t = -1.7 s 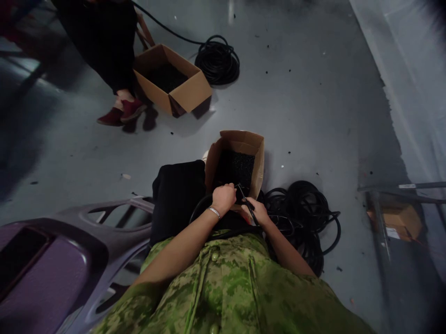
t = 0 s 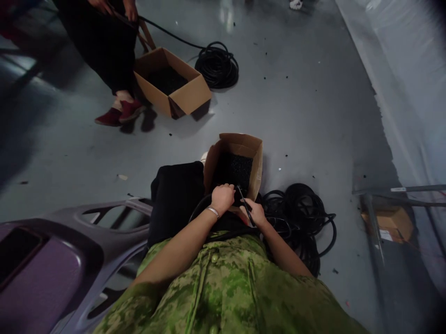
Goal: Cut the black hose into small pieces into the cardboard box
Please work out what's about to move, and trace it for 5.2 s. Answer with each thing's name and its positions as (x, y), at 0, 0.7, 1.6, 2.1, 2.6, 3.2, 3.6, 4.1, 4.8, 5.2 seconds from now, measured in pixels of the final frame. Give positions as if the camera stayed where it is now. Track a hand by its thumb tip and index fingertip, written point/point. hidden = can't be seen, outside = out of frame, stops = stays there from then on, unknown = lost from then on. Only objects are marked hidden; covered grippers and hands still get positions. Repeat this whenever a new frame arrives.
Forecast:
black rubber hose: (196, 208) (196, 208) (196, 208) (196, 208) (200, 203) (203, 227) (208, 233) (215, 239) stops
left hand: (234, 191)/(231, 191) (235, 193)/(232, 194) (233, 191)/(231, 191) (234, 189)/(231, 190) (240, 187)/(238, 187) (236, 185)/(234, 182) (237, 180)/(238, 184) (233, 185)/(234, 186) (236, 189)/(239, 187) (237, 190)/(239, 189)

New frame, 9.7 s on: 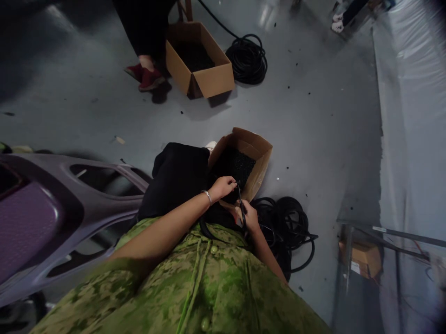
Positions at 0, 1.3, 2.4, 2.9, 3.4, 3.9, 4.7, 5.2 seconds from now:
left hand: (236, 184)/(237, 187) (236, 185)/(238, 187) (237, 187)/(239, 189) (237, 187)/(239, 189) (236, 186)/(238, 189) (235, 186)/(237, 189) (236, 190)/(235, 196) (236, 190)/(235, 196)

